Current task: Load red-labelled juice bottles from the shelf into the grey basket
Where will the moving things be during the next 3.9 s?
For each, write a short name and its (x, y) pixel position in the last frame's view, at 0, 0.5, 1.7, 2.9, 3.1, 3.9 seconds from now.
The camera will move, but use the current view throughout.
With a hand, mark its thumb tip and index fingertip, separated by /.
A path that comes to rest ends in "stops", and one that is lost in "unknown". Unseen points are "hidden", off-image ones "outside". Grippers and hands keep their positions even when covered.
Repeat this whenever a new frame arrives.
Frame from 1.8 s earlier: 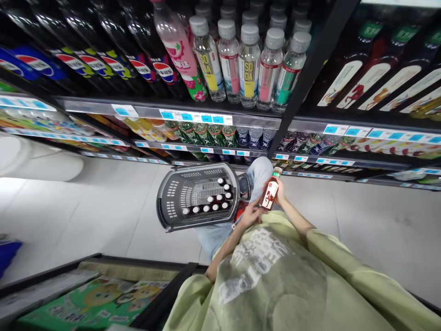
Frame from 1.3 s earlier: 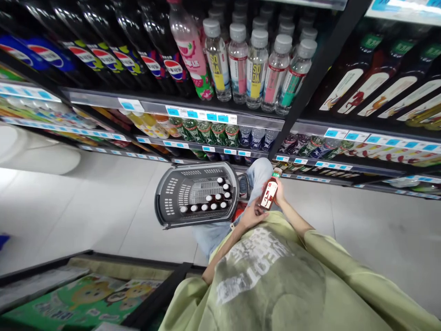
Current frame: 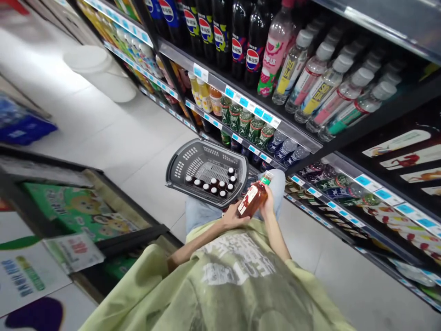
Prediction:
red-labelled juice bottle: (253, 199) (251, 204) (246, 212) (245, 210) (238, 213) (212, 219)
left hand: (251, 218)/(249, 206) (238, 213)/(251, 208) (237, 217)/(252, 220) (239, 211)/(244, 220) (221, 192)/(231, 198) (197, 200)/(198, 203)
right hand: (263, 184)/(257, 184) (265, 186)/(259, 190) (253, 186)/(245, 192) (253, 186)/(247, 192) (241, 190)/(237, 195) (210, 235)/(209, 214)

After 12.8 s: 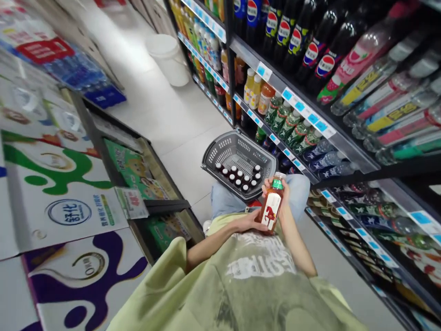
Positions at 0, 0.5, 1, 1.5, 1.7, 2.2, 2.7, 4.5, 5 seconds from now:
left hand: (269, 230)/(272, 220) (269, 220)/(271, 216) (266, 217)/(272, 216) (268, 212)/(275, 215) (268, 211)/(276, 218) (269, 212)/(275, 217) (268, 212)/(275, 216) (260, 226)/(269, 217) (264, 223)/(268, 214)
right hand: (281, 178)/(273, 183) (280, 178)/(272, 186) (278, 180)/(268, 183) (278, 180)/(269, 183) (278, 179)/(267, 181) (280, 179)/(269, 183) (280, 178)/(270, 182) (274, 189)/(268, 191) (266, 189)/(262, 192)

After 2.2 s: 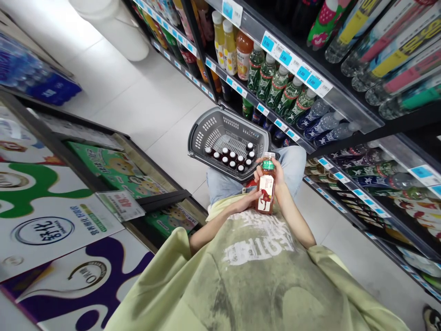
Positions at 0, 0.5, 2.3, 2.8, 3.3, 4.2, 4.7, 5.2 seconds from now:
red-labelled juice bottle: (266, 187) (267, 186) (262, 188) (259, 187) (250, 190) (207, 141) (215, 151) (214, 149)
left hand: (262, 193)/(270, 194) (261, 192)/(271, 194) (256, 207)/(265, 196) (259, 203)/(263, 193) (242, 171)/(242, 168) (211, 138)/(208, 134) (217, 146)/(216, 143) unknown
right hand: (270, 157)/(259, 162) (270, 155)/(260, 161) (264, 168)/(259, 170) (256, 170)/(253, 172) (236, 196)/(240, 177) (247, 184)/(243, 169) (246, 182)/(241, 176) (244, 181)/(239, 176)

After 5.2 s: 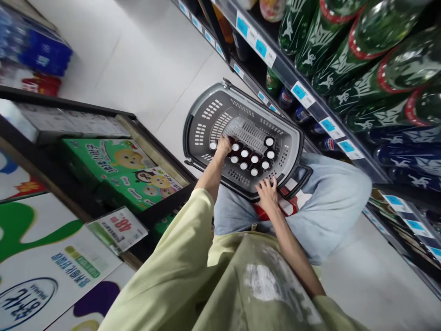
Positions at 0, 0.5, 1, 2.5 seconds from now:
right hand: (260, 197)/(254, 188) (258, 196)/(254, 190) (254, 194)/(253, 187) (242, 190)/(244, 183)

